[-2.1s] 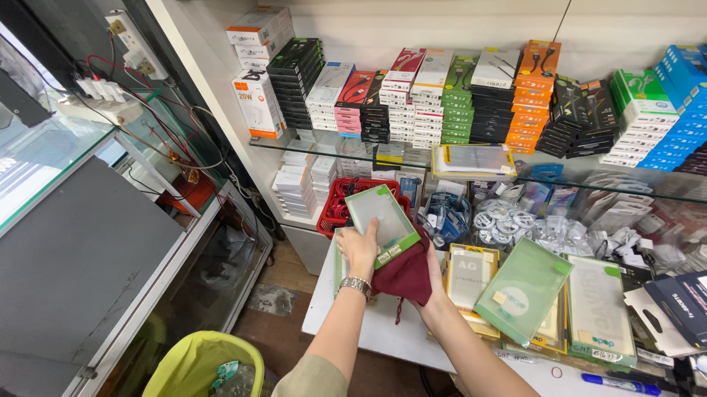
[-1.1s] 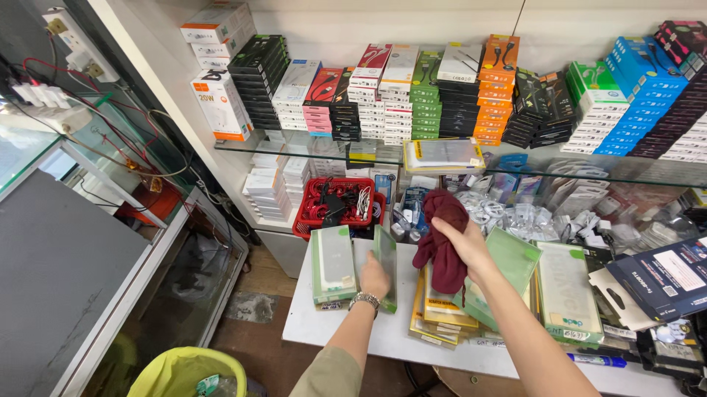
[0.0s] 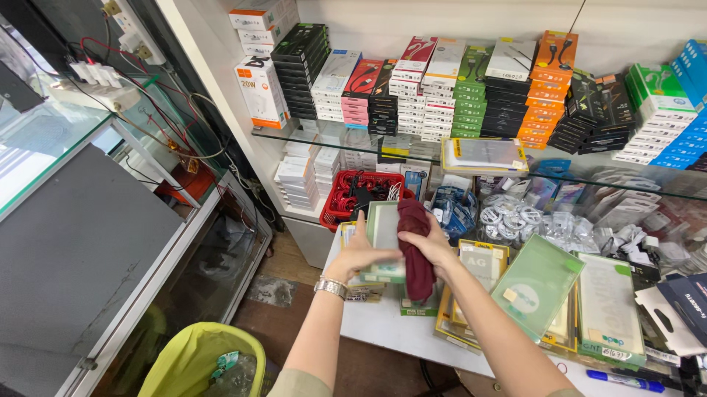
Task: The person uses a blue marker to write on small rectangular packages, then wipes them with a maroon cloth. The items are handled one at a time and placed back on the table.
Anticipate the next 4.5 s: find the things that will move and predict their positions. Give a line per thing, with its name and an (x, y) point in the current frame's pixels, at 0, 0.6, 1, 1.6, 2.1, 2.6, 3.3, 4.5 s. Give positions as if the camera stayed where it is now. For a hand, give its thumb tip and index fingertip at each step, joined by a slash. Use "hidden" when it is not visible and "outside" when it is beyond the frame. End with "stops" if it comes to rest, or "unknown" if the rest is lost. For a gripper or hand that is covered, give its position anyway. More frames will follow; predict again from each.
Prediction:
maroon cloth: (415, 248) (394, 253) (457, 235) (408, 241) (468, 226) (493, 252) (407, 256) (491, 229)
green-edged clear package: (384, 237) (387, 251) (393, 254) (408, 290) (378, 268) (423, 276) (429, 294) (429, 294)
yellow-edged clear package: (351, 245) (351, 245) (351, 245) (351, 245) (351, 245) (351, 245) (373, 229) (402, 267)
left hand: (396, 252)/(356, 214) (370, 226)/(379, 221) (374, 224)/(381, 221) (392, 237)/(396, 231) (367, 242)/(369, 241) (413, 260)/(395, 243) (389, 230)/(350, 226) (401, 265)/(386, 262)
right hand: (403, 235)/(419, 214) (385, 247)/(398, 214) (450, 212)/(456, 205) (390, 226)/(407, 199) (457, 211)/(476, 201) (490, 232)/(493, 225) (395, 237)/(411, 222) (483, 207)/(491, 195)

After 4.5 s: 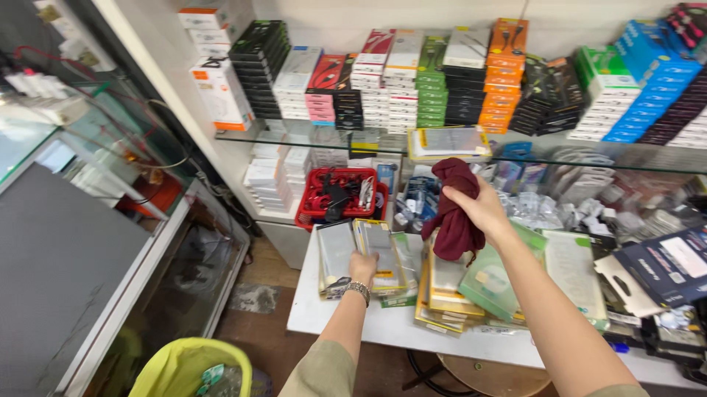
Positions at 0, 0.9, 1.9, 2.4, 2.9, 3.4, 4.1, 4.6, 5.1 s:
maroon cloth: (455, 210) (505, 258) (517, 241) (506, 238) (526, 270) (548, 276) (531, 265) (485, 230) (464, 219)
yellow package marked AG: (449, 278) (465, 260) (463, 247) (458, 247) (461, 229) (500, 234) (460, 235) (485, 231) (599, 298)
left hand: (378, 254)/(363, 253) (441, 254)/(419, 249) (433, 236)/(433, 231) (418, 225)/(421, 214) (415, 211)/(425, 208) (417, 203)/(414, 194) (408, 212)/(410, 208) (435, 217)/(435, 209) (456, 237)/(454, 217)
right hand: (447, 189)/(455, 177) (506, 226)/(493, 228) (534, 213)/(517, 213) (497, 215)/(520, 202) (506, 256)/(536, 227) (480, 251)/(480, 248) (509, 273)/(537, 234) (478, 243)/(496, 212) (466, 220)/(479, 198)

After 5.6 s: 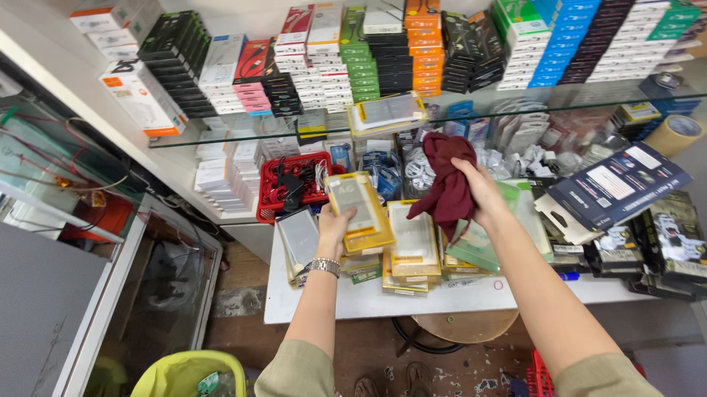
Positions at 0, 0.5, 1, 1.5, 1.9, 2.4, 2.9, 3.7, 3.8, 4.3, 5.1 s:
maroon cloth: (447, 182) (440, 189) (448, 190) (469, 194) (455, 203) (439, 185) (389, 208) (461, 190) (459, 195) (451, 197) (437, 202)
yellow package marked AG: (359, 212) (346, 228) (344, 218) (360, 247) (360, 247) (360, 247) (360, 247) (360, 247) (360, 247) hidden hidden
yellow-edged clear package: (412, 237) (412, 237) (412, 237) (412, 235) (403, 225) (371, 204) (350, 204) (356, 222) (352, 227) (350, 236) (350, 236)
yellow package with pink sticker: hidden hidden hidden hidden (411, 258) (411, 258) (411, 258) (411, 258) (411, 258) (405, 232) (409, 223)
left hand: (355, 209)/(343, 202) (358, 238)/(344, 221) (352, 227)/(342, 214) (406, 230)/(378, 220) (399, 221)/(392, 215) (360, 195)/(368, 189) (348, 198)/(345, 188) (355, 220)/(347, 212) (353, 227)/(337, 218) (406, 241)/(379, 232) (400, 224)/(392, 216)
right hand: (457, 161)/(450, 160) (447, 168)/(443, 170) (459, 165)/(453, 167) (479, 170)/(474, 172) (461, 176)/(457, 176) (435, 169)/(442, 160) (388, 211)/(399, 190) (453, 173)/(472, 162) (453, 181)/(470, 171) (448, 184)/(462, 176) (432, 192)/(446, 179)

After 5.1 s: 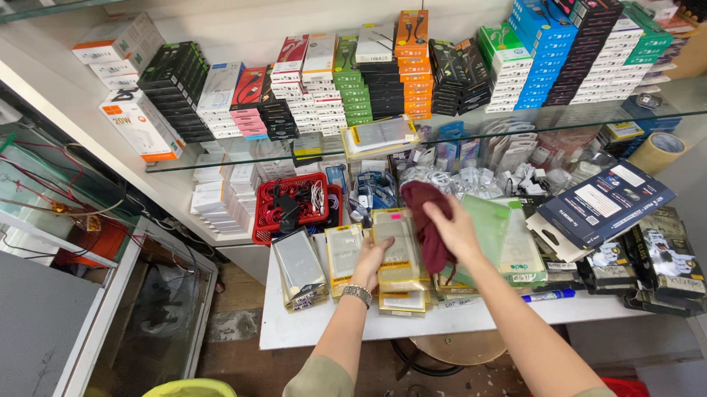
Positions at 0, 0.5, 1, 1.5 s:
maroon cloth: (429, 221) (367, 230) (403, 262) (401, 263)
yellow package with pink sticker: (395, 245) (332, 264) (328, 257) (293, 287)
left hand: (394, 242)/(386, 235) (353, 227)/(344, 213) (347, 240)/(329, 232) (339, 229)/(331, 222)
right hand: (424, 210)/(437, 197) (366, 228)/(372, 204) (392, 255)/(400, 237) (353, 225)/(358, 212)

